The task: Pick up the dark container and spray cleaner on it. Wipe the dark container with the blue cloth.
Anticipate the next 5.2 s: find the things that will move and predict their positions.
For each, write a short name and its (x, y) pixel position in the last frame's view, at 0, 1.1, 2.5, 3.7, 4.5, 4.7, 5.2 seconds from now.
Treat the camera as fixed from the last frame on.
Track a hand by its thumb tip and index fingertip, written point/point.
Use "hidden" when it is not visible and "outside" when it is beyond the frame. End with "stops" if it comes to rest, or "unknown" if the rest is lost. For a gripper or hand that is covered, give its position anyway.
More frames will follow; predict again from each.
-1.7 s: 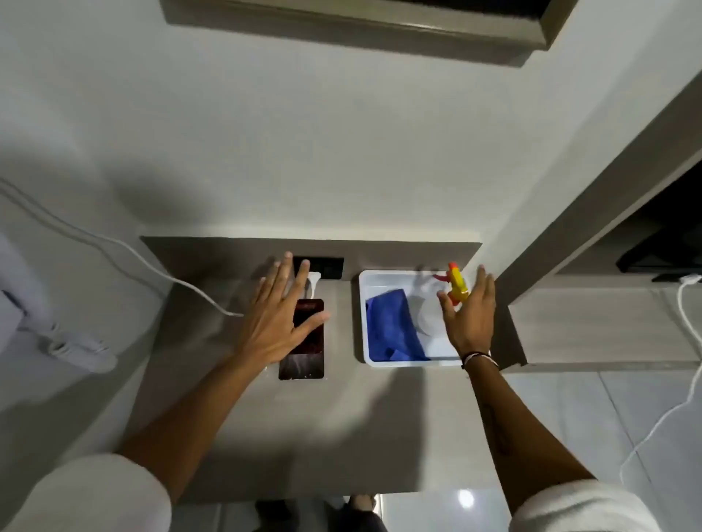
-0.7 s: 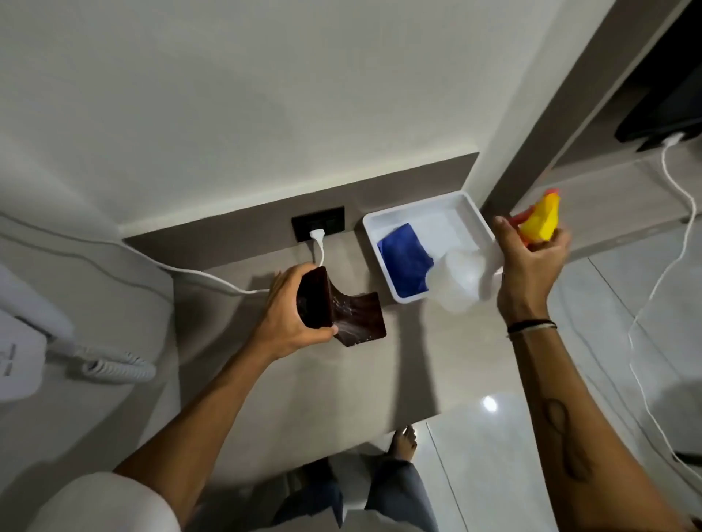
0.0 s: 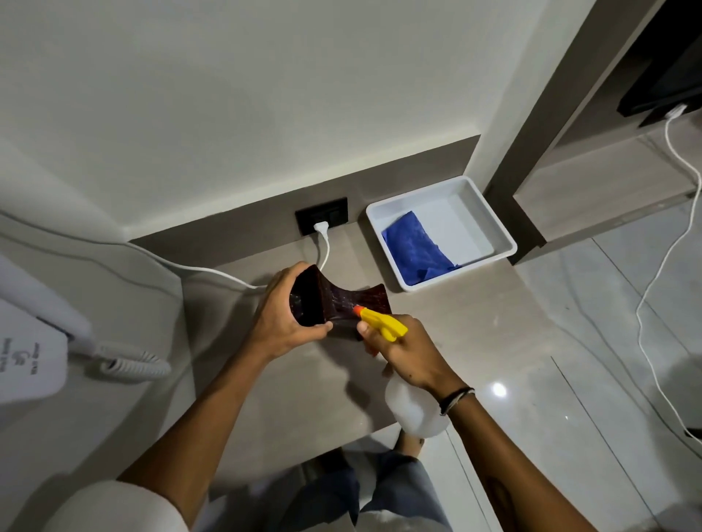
dark red hourglass-shaped container: (338, 303) (327, 306) (324, 310) (321, 311) (348, 292) (350, 290) (357, 288)
spray bottle with yellow head: (404, 378) (411, 363) (411, 367) (405, 362) (479, 208) (462, 212) (465, 215)
left hand: (330, 325)/(312, 268) (321, 287)/(300, 279) (311, 285)/(296, 292) (301, 298)/(282, 312) (362, 313)/(320, 255) (363, 317)/(326, 258) (375, 318)/(335, 263)
right hand: (359, 320)/(354, 319) (357, 315)/(365, 324) (354, 323)/(372, 334) (359, 328)/(370, 330) (468, 181)/(481, 175) (452, 193)/(463, 184) (473, 209)/(486, 208)

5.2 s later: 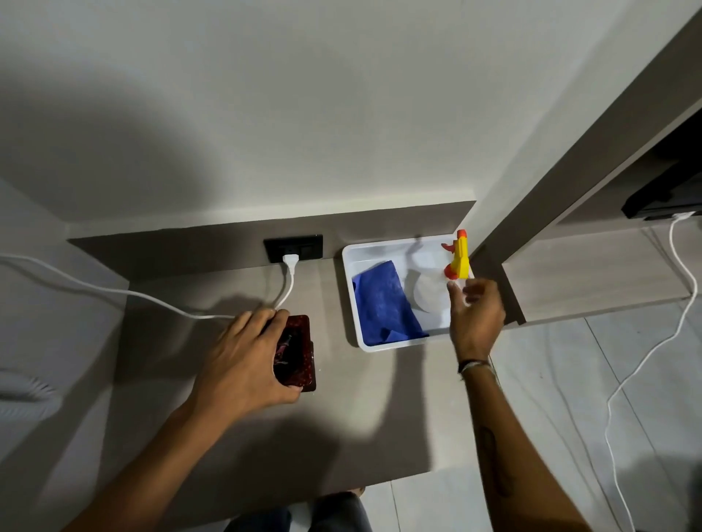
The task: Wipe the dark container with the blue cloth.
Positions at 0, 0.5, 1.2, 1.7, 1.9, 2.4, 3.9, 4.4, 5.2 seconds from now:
dark red hourglass-shaped container: (295, 354) (293, 352) (272, 368) (281, 386) (247, 387) (253, 381) (288, 388) (290, 395) (267, 395)
blue cloth: (385, 305) (375, 299) (389, 312) (228, 374) (306, 366) (280, 366) (354, 407) (240, 382) (313, 380)
left hand: (306, 395)/(283, 314) (302, 390)/(281, 317) (256, 404)/(245, 328) (236, 427)/(234, 360) (229, 429)/(227, 357) (234, 426)/(234, 348) (262, 441)/(257, 359) (238, 438)/(242, 369) (238, 440)/(231, 384)
right hand: (450, 282)/(464, 283) (360, 318)/(364, 277) (406, 316)/(405, 279) (254, 409)/(234, 358) (310, 406)/(308, 351) (284, 401)/(283, 352) (369, 388)/(362, 367) (258, 428)/(251, 376) (299, 420)/(308, 374)

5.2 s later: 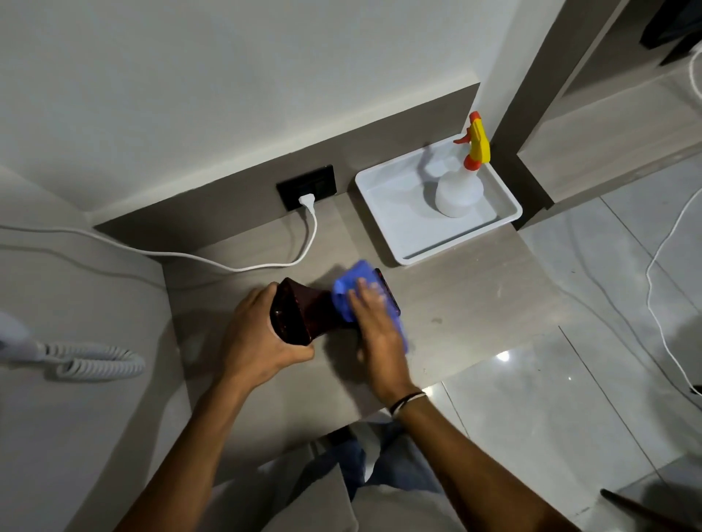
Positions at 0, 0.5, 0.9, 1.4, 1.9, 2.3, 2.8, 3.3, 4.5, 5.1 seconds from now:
dark red hourglass-shaped container: (327, 310) (330, 306) (343, 299) (342, 304) (328, 308) (356, 305) (331, 303) (320, 306) (326, 319) (332, 314)
blue cloth: (363, 296) (400, 315) (395, 330) (391, 311) (329, 306) (319, 298) (366, 296) (359, 293) (377, 305) (356, 298)
left hand: (314, 351)/(291, 310) (318, 332)/(291, 300) (334, 291)/(293, 242) (324, 340)/(302, 266) (312, 342)/(295, 289) (319, 338)/(301, 283) (331, 338)/(306, 277) (310, 343)/(284, 288) (313, 359)/(300, 306) (322, 354)/(306, 298)
right hand: (361, 332)/(358, 289) (418, 322)/(409, 287) (401, 307)/(388, 303) (405, 304)/(402, 280) (349, 322)/(339, 284) (334, 322)/(329, 278) (363, 323)/(359, 284) (381, 336)/(363, 289) (376, 342)/(369, 295) (363, 299)/(366, 271)

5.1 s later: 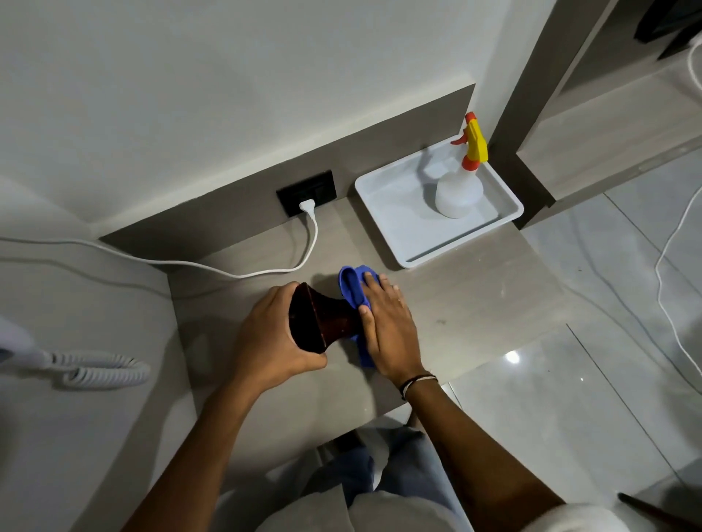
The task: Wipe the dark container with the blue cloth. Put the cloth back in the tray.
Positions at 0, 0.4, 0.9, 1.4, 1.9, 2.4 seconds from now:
dark red hourglass-shaped container: (333, 318) (362, 314) (361, 309) (340, 298) (336, 277) (342, 266)
blue cloth: (358, 302) (317, 306) (309, 301) (391, 305) (431, 233) (402, 212)
left hand: (324, 358)/(307, 303) (323, 349)/(312, 306) (325, 342)/(313, 301) (329, 328)/(308, 267) (348, 299)/(310, 236) (368, 291)/(319, 226)
right hand: (365, 302)/(368, 275) (327, 316)/(323, 280) (318, 317)/(314, 285) (394, 310)/(395, 282) (450, 223)/(438, 201) (395, 234)/(394, 206)

